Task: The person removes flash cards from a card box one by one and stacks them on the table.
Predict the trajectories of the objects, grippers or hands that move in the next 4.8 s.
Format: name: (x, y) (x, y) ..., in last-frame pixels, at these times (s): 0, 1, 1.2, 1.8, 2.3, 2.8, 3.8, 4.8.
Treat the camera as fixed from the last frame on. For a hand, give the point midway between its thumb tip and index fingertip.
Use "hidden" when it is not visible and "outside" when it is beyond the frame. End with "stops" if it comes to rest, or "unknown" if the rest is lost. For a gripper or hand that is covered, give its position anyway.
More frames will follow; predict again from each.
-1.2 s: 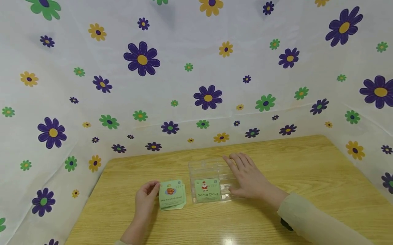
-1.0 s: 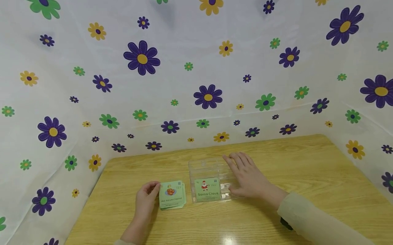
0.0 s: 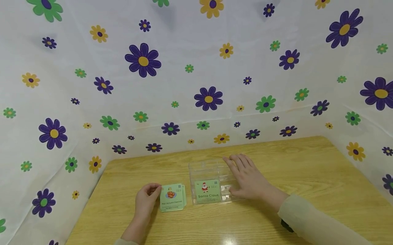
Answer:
left hand: (157, 182) (157, 180) (157, 180) (161, 179) (166, 178) (169, 179) (176, 178) (182, 177)

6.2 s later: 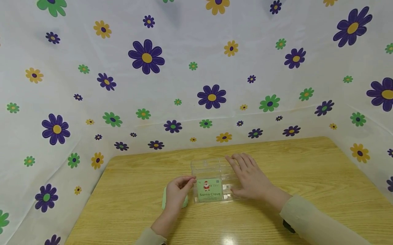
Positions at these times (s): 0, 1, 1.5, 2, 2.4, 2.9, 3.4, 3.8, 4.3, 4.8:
green Santa Claus flash card: (209, 190) (210, 190) (208, 190) (206, 189) (206, 188) (205, 187) (204, 185) (203, 184) (200, 183) (199, 182)
left hand: (189, 175) (192, 178) (191, 176) (190, 176) (189, 175) (188, 174) (185, 172) (184, 171) (182, 171) (179, 170)

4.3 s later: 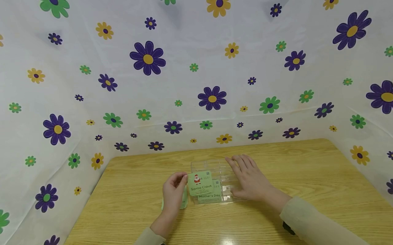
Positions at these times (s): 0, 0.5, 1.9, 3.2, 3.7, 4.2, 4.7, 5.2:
green Santa Claus flash card: (200, 184) (199, 183) (191, 185) (181, 187) (178, 188) (174, 189) (173, 193) (174, 194)
left hand: (182, 171) (179, 171) (173, 172) (163, 174) (161, 175) (158, 177) (157, 179) (158, 180)

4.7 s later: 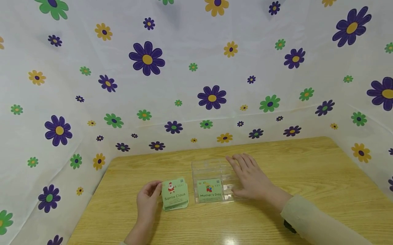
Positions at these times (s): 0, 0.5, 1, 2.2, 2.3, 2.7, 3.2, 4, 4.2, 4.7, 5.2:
left hand: (158, 178) (159, 180) (160, 181) (159, 180) (159, 180) (159, 180) (162, 179) (169, 179) (170, 179) (174, 179) (177, 179)

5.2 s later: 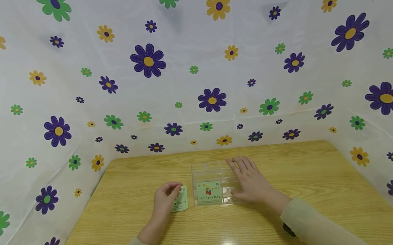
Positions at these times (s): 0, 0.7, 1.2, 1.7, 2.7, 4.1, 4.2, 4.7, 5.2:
left hand: (176, 182) (180, 180) (183, 180) (185, 179) (188, 178) stops

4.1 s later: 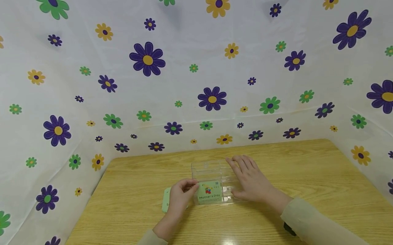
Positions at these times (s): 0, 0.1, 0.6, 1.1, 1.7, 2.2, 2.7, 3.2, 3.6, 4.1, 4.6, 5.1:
green Mother's Day flash card: (209, 192) (209, 192) (209, 192) (208, 191) (207, 190) (204, 187) (202, 187) (200, 187) (197, 188) (193, 189) (188, 190) (184, 191)
left hand: (193, 180) (193, 180) (193, 180) (192, 178) (190, 176) (187, 174) (185, 173) (182, 173) (180, 173) (176, 174) (172, 175) (168, 176)

